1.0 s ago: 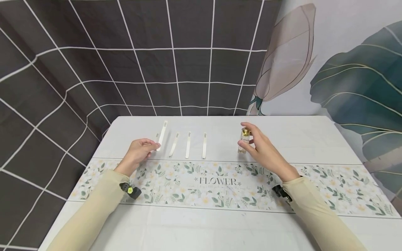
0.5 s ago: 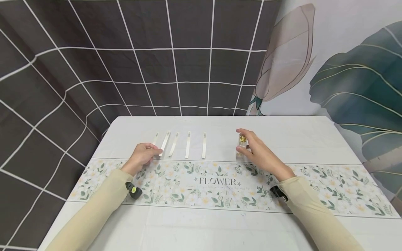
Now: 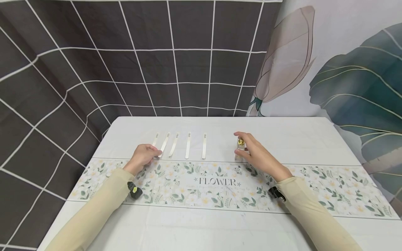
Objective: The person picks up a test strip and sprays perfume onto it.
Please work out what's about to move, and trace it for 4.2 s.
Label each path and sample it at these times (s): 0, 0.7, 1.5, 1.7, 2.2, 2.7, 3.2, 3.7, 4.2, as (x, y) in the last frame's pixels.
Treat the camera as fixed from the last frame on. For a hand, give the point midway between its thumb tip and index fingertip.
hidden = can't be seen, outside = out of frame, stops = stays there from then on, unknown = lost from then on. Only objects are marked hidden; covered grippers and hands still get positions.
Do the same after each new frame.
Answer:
glass perfume bottle with gold sprayer: (240, 149) (241, 150) (241, 151) (242, 150) (249, 131) (252, 124) (252, 128) stops
white paper test strip: (173, 145) (173, 145) (177, 145) (172, 142) (171, 114) (186, 115) (198, 129) (203, 132) (202, 132)
left hand: (161, 153) (161, 152) (174, 158) (172, 153) (168, 137) (175, 147) (183, 162) (187, 165) (186, 165)
right hand: (238, 142) (239, 145) (240, 146) (241, 146) (249, 123) (251, 111) (249, 115) (250, 115) (247, 117)

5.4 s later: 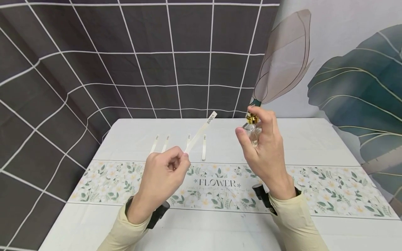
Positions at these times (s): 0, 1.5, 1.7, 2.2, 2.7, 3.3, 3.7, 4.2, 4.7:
glass perfume bottle with gold sprayer: (252, 130) (254, 130) (254, 130) (254, 130) (255, 130) (260, 127) (256, 126) (251, 126) (247, 135)
white paper test strip: (200, 132) (200, 134) (200, 134) (200, 134) (200, 134) (180, 119) (165, 111) (168, 118) (173, 135)
left hand: (186, 165) (186, 165) (186, 165) (186, 166) (187, 166) (173, 150) (164, 137) (171, 134) (175, 145)
right hand: (248, 117) (250, 117) (250, 117) (250, 118) (251, 117) (260, 113) (258, 112) (253, 117) (247, 126)

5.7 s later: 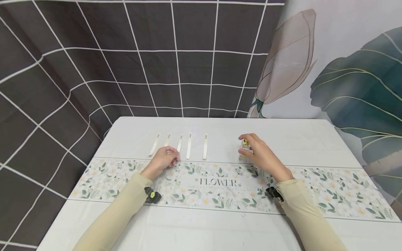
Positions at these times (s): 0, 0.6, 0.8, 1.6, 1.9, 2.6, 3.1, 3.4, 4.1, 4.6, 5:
glass perfume bottle with gold sprayer: (244, 149) (244, 150) (244, 151) (245, 151) (244, 150) (245, 150) (248, 138) (253, 126) (257, 123) (259, 124) (260, 124)
white paper test strip: (189, 146) (189, 146) (189, 146) (188, 146) (189, 145) (189, 145) (183, 123) (183, 113) (193, 119) (206, 123) (210, 125)
left hand: (180, 154) (179, 153) (180, 151) (189, 157) (190, 158) (190, 158) (183, 141) (180, 135) (185, 150) (189, 154) (190, 157)
right hand: (242, 145) (242, 146) (243, 145) (242, 145) (242, 146) (244, 147) (247, 132) (252, 114) (254, 109) stops

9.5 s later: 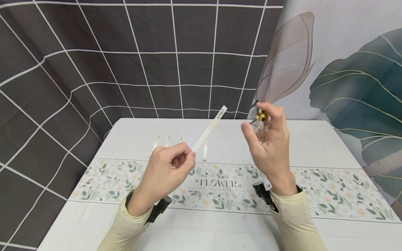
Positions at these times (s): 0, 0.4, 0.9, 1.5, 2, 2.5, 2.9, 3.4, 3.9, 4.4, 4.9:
glass perfume bottle with gold sprayer: (261, 127) (262, 127) (260, 127) (260, 127) (262, 125) (267, 121) (265, 120) (256, 122) stops
white paper test strip: hidden (210, 128) (209, 129) (210, 129) (207, 127) (185, 106) (190, 108) (193, 125) (196, 140) stops
right hand: (255, 113) (254, 113) (253, 114) (253, 114) (259, 112) (264, 109) (262, 111) (254, 115) stops

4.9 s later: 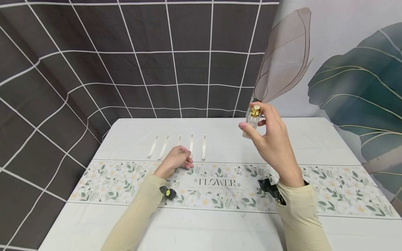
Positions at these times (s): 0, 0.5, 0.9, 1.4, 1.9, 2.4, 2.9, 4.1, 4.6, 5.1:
glass perfume bottle with gold sprayer: (252, 122) (253, 122) (245, 131) (239, 139) (236, 148) (237, 151) (242, 146) (248, 132) (251, 123) (255, 120)
white paper test strip: (203, 147) (203, 147) (203, 147) (203, 147) (204, 146) (204, 147) (201, 140) (196, 122) (199, 123) (204, 128)
left hand: (192, 153) (192, 150) (199, 156) (205, 159) (206, 161) (205, 162) (199, 154) (193, 147) (195, 153) (199, 160)
right hand: (249, 115) (250, 115) (243, 125) (236, 134) (234, 143) (235, 146) (240, 139) (247, 118) (247, 110) (249, 109)

